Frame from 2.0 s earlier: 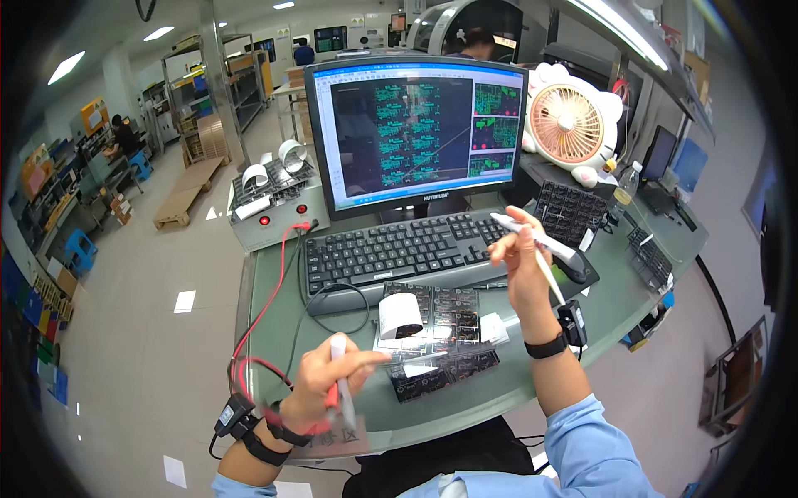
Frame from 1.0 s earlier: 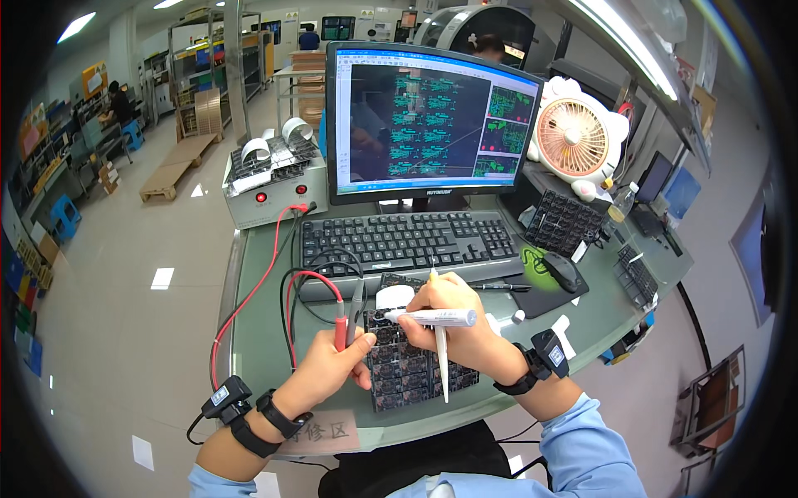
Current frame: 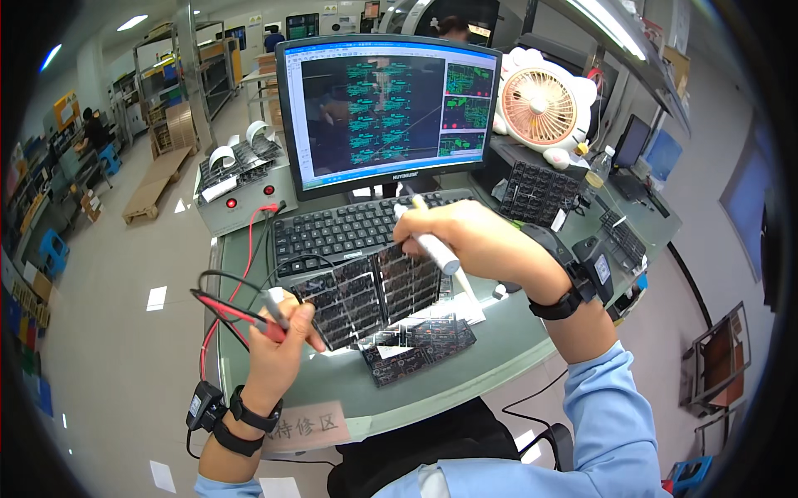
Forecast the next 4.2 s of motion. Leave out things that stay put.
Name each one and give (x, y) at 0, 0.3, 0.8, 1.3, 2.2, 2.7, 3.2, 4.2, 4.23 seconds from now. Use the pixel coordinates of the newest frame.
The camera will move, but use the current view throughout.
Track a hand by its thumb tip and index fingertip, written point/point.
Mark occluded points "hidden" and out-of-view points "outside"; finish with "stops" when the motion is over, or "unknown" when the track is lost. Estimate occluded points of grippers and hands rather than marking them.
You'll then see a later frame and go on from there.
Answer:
red and grey test probes: (268, 321) (243, 315) (297, 328) (312, 341) (318, 346) (323, 338) (325, 340) (334, 347) (334, 347)
white marker pen: (430, 243) (470, 241) (471, 343) (413, 296) (405, 298) (479, 257) (466, 271) stops
white craft knife with yellow tip: (451, 259) (483, 246) (483, 349) (455, 320) (457, 315) (486, 276) (452, 393) (439, 409) (440, 410)
black circuit board panel with small white label: (372, 295) (407, 329) (401, 340) stops
left hand: (305, 306)/(311, 325) (226, 283)/(270, 266) (316, 316)/(357, 354) (352, 358)/(359, 386) (358, 358)/(364, 385) (354, 346)/(359, 376) (357, 346)/(361, 377) (365, 355)/(362, 376) (365, 356)/(362, 376)
right hand: (413, 252)/(404, 241) (454, 248)/(447, 231) (449, 363)/(444, 337) (397, 295)/(403, 296) (402, 285)/(403, 297) (470, 265)/(488, 256) (413, 405)/(409, 390) (402, 407)/(411, 400) (404, 408)/(414, 402)

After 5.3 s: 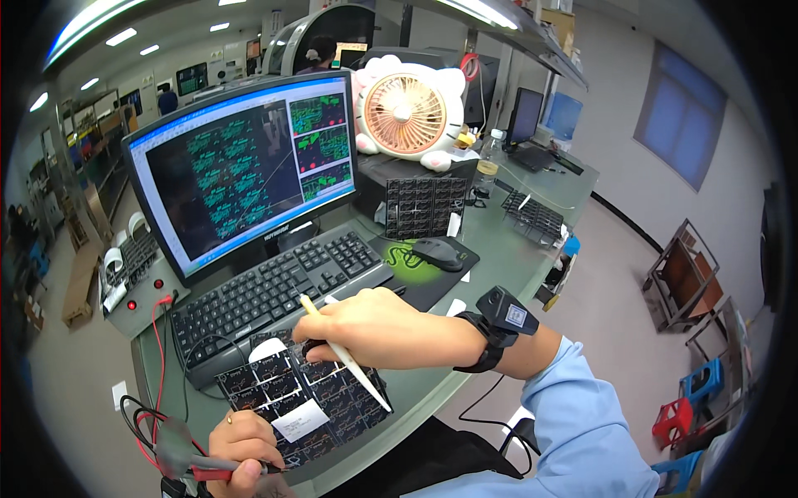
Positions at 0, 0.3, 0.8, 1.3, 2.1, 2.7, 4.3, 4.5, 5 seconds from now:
red and grey test probes: (212, 469) (187, 431) (185, 413) (187, 396) (199, 388) (248, 403) (250, 415) (250, 423) (245, 437)
white craft knife with yellow tip: (347, 356) (442, 199) (444, 196) (336, 319) (328, 336) (379, 399) (406, 421) (403, 393) (370, 365)
black circuit board panel with small white label: (305, 401) (390, 211) (412, 210) (421, 207) stops
black circuit board panel with long paper slip: (294, 348) (294, 348) (294, 348) (300, 370) (308, 390) (312, 404) (328, 397) (328, 397) (318, 396)
curled white printed paper slip: (267, 349) (267, 349) (267, 349) (268, 364) (285, 396) (322, 405) (332, 428) stops
left hand: (264, 464)/(283, 466) (205, 424)/(242, 432) (193, 395)/(226, 409) (194, 378)/(228, 387) (217, 377)/(250, 402) (267, 399)/(290, 422) (281, 414)/(297, 436) (283, 425)/(299, 441) (279, 425)/(302, 440)
right hand: (316, 358)/(306, 334) (415, 190)/(419, 180) (435, 190)/(441, 183) (317, 315)/(317, 302) (310, 350)/(307, 334) (371, 409)/(358, 402) (387, 448)/(385, 433) (391, 427)/(379, 413) (346, 387)/(350, 376)

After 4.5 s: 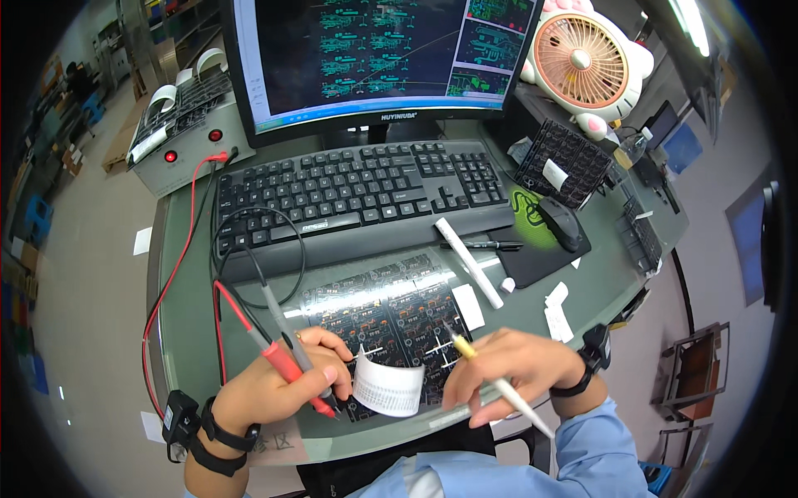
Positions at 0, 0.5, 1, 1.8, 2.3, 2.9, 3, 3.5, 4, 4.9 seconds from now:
red and grey test probes: (287, 356) (278, 380) (248, 374) (286, 380) (290, 353) (310, 356) (310, 357) (292, 360) (288, 356) (292, 354)
white craft knife with yellow tip: (503, 386) (469, 330) (470, 332) (456, 361) (470, 387) (472, 399) (471, 398) (529, 214) (491, 191) (502, 204)
black circuit board panel with long paper slip: (397, 346) (384, 340) (380, 341) (398, 338) stops
curled white printed paper slip: (388, 387) (392, 389) (350, 390) (405, 383) (401, 387) (398, 394) (398, 393) (411, 393) stops
left hand: (333, 374)/(342, 394) (336, 385)/(350, 398) (305, 389)/(309, 409) (342, 392)/(377, 394) (327, 364)/(355, 370) (341, 368)/(347, 384) (342, 367)/(346, 384) (337, 372)/(348, 383) (332, 366)/(341, 379) (335, 364)/(345, 381)
right hand: (469, 422)/(463, 398) (429, 347)/(438, 333) (431, 354)/(440, 338) (426, 395)/(430, 362) (445, 389)/(456, 384) (447, 406)/(458, 394) (446, 407)/(458, 393) (497, 194)/(496, 198) (468, 174)/(472, 176) (483, 182)/(485, 179)

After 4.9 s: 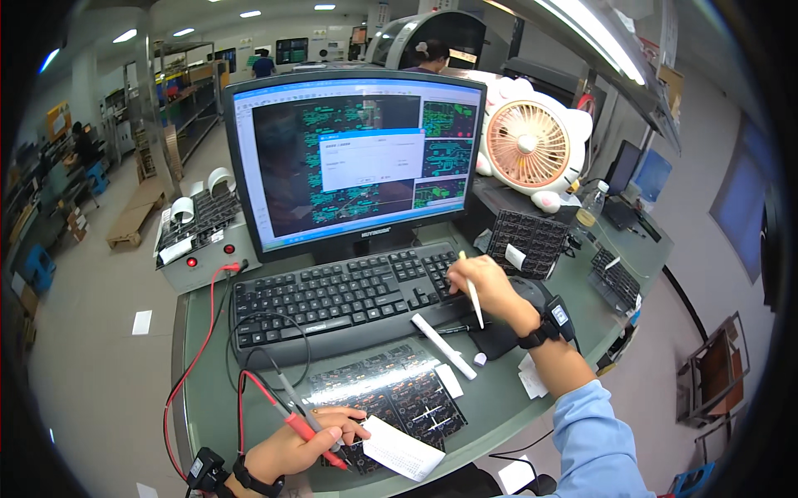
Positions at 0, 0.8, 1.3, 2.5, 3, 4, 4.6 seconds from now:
white craft knife with yellow tip: (471, 290) (446, 419) (447, 418) (509, 288) (519, 276) (467, 260) (461, 266)
right hand: (452, 275)/(455, 272) (418, 441)/(408, 432) (425, 448)/(410, 441) (479, 274)/(477, 278) (491, 256)/(492, 265) (454, 249)/(459, 248) (446, 254)/(448, 253)

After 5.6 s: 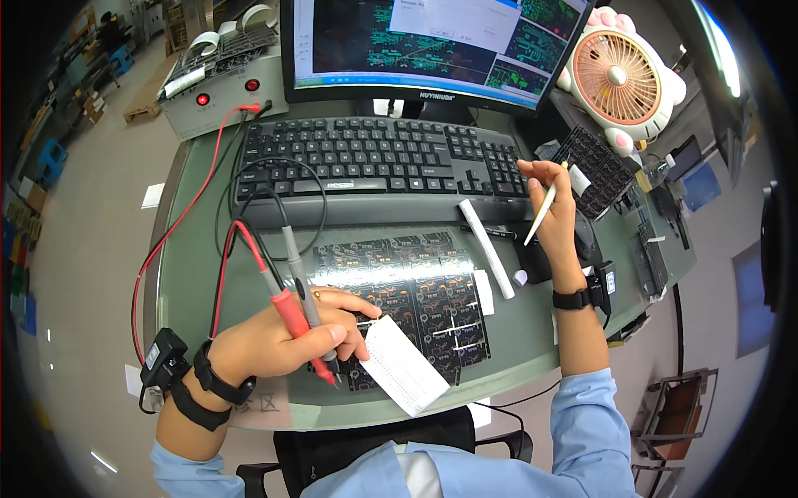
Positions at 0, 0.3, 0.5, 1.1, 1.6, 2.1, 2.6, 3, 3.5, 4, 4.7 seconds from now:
red and grey test probes: (297, 311) (297, 311) (298, 310) (301, 312) (285, 312) (286, 308) (285, 307) (288, 303) (293, 306) (279, 277) (267, 224)
white craft knife with yellow tip: (545, 207) (545, 206) (543, 205) (542, 207) (547, 192) (528, 171) (517, 163) (519, 171) (535, 184) (507, 305) (475, 364)
left hand: (339, 332)/(337, 362) (340, 329)/(335, 359) (339, 330)/(335, 359) (340, 330)/(338, 360) (334, 333)/(344, 359) (334, 326)/(338, 356) (335, 326)/(339, 357) (335, 326)/(343, 353) (339, 326)/(343, 356) (325, 290)/(344, 328) (301, 215)/(327, 230)
right hand: (531, 180)/(534, 166) (530, 181)/(533, 166) (530, 180)/(532, 166) (530, 181)/(532, 167) (526, 162)/(522, 157) (512, 150)/(513, 153) (505, 147)/(507, 148) (504, 151)/(506, 153) (522, 162)/(524, 165) (481, 294)/(486, 277) (443, 382)/(442, 340)

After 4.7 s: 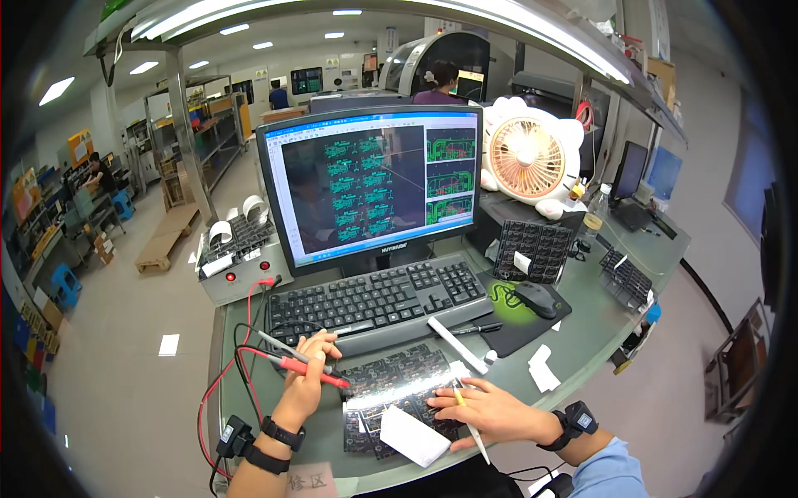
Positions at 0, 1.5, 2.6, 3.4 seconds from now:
red and grey test probes: (297, 361) (350, 442) (344, 452) (338, 443)
white craft knife with yellow tip: (471, 426) (458, 364) (456, 358) (455, 358)
curled white printed paper slip: (414, 437) (428, 444) (420, 462) (418, 453)
left hand: (319, 352)/(338, 360) (383, 444)/(395, 441) (382, 452)/(389, 448) (378, 439)/(390, 452)
right hand: (451, 446)/(439, 416) (437, 372)/(433, 357) (438, 365)/(433, 345) (437, 365)/(431, 343)

